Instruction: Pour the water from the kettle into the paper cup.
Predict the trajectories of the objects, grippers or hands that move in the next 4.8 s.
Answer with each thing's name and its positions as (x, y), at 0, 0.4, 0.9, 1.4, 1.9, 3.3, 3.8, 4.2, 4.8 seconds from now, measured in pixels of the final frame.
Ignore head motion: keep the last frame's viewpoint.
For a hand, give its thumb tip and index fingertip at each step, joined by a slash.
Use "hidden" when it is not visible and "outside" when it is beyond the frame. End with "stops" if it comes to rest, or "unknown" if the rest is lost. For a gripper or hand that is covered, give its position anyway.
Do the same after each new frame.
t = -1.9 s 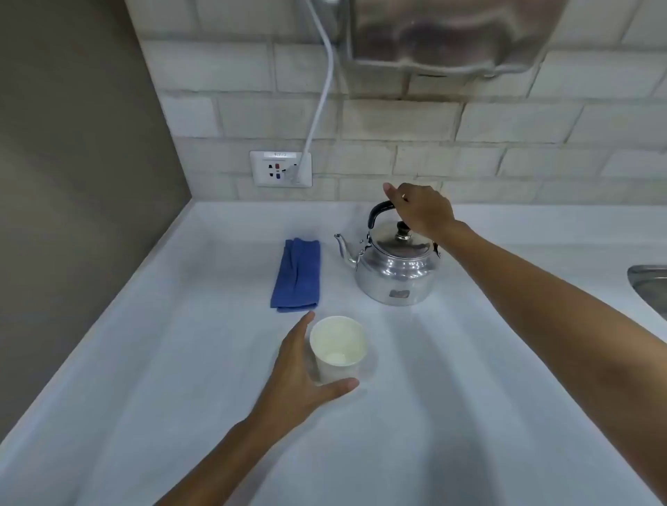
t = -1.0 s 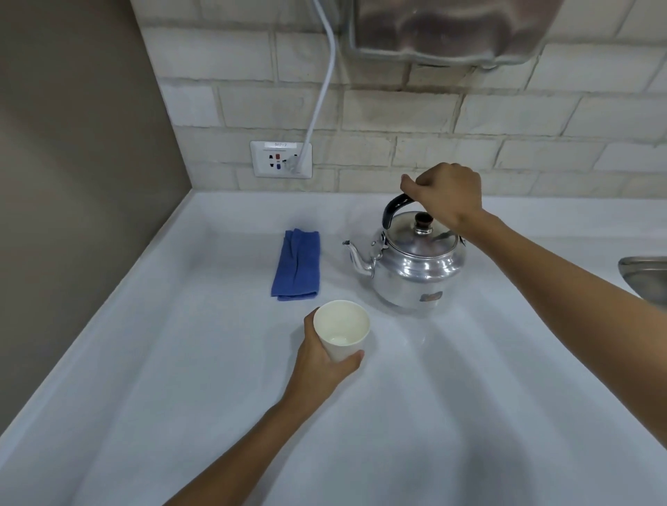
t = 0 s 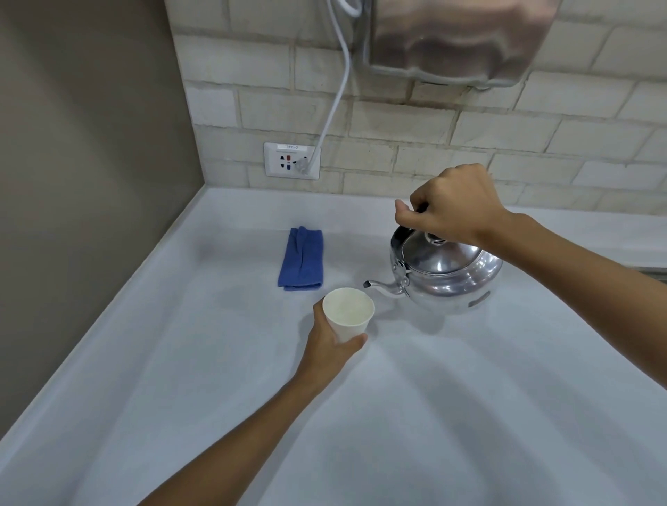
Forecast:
silver kettle with black handle: (447, 268) (444, 265) (447, 260) (449, 257) (455, 256) (474, 244) (476, 243) (473, 244) (457, 269)
right hand: (406, 199)/(442, 215) (395, 200)/(432, 218) (396, 196)/(435, 213) (398, 191)/(436, 208) (401, 190)/(441, 206) (414, 173)/(455, 188) (417, 170)/(459, 187) (415, 170)/(459, 187) (421, 185)/(457, 209)

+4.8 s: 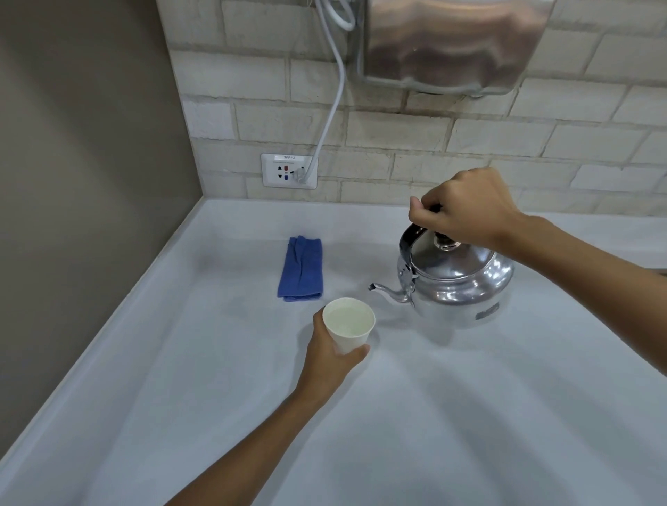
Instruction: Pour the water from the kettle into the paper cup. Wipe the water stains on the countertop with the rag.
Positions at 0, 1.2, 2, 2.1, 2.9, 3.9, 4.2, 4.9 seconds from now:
silver kettle with black handle: (456, 278) (396, 261) stops
folded blue rag: (301, 269) (301, 269) (301, 269) (305, 269) (305, 313) (276, 391) (250, 369) (291, 444)
left hand: (371, 349)/(335, 308) (370, 349)/(337, 309) (306, 265)/(302, 246) (314, 258)/(309, 243) (319, 304)/(332, 289) (296, 373)/(294, 342) (268, 351)/(259, 321) (312, 435)/(307, 402)
right hand: (419, 195)/(455, 218) (395, 193)/(410, 208) (395, 330)/(411, 310) (395, 331)/(411, 309) (396, 335)/(411, 308) stops

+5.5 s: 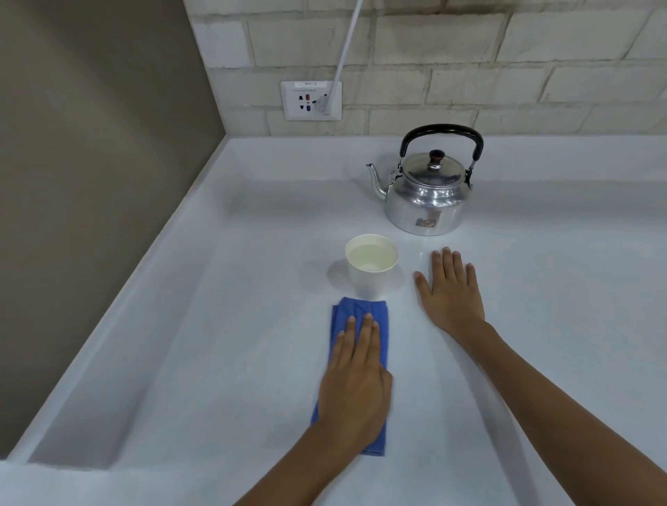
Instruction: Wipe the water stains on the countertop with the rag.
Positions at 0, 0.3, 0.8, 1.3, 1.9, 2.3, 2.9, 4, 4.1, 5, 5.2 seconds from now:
folded blue rag: (354, 376) (357, 374) (357, 373) (449, 311) (486, 270) (455, 288) (421, 277) (505, 311) (492, 320) (419, 358) (416, 361)
left hand: (378, 370)/(370, 332) (313, 309)/(305, 274) (301, 304)/(287, 275) (302, 305)/(289, 275) (303, 309)/(290, 276) (305, 307)/(290, 278) (308, 304)/(291, 280) (302, 305)/(289, 275) (302, 306)/(289, 275) (458, 365)/(437, 329) (451, 379)/(428, 338)
right hand: (420, 275)/(441, 251) (414, 293)/(425, 268) (347, 369)/(356, 343) (436, 302)/(452, 267) (473, 263)/(484, 238) (439, 278)/(442, 248) (404, 272)/(397, 245) (496, 308)/(500, 276) (476, 317)/(483, 283) (471, 292)/(482, 268) (471, 293)/(482, 269)

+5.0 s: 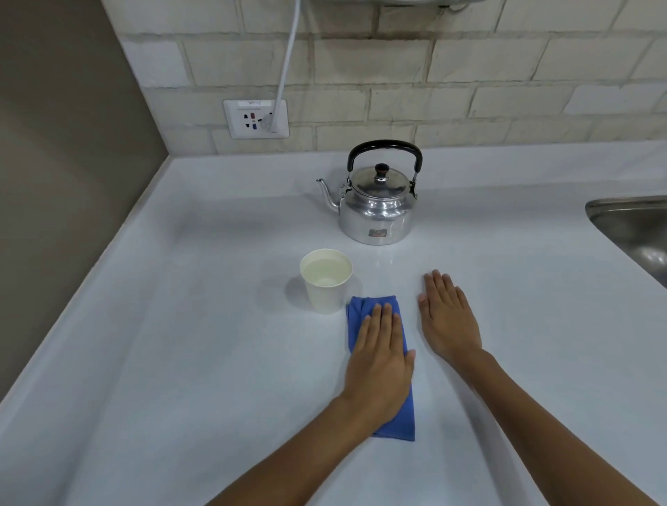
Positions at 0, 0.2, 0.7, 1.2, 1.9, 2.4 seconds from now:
folded blue rag: (380, 366) (378, 370) (258, 386) (278, 327) (290, 259) (288, 237)
left hand: (417, 369)/(396, 335) (412, 383)/(388, 345) (284, 365)/(279, 330) (296, 313)/(291, 282) (306, 251)/(311, 230) (302, 224)/(301, 207)

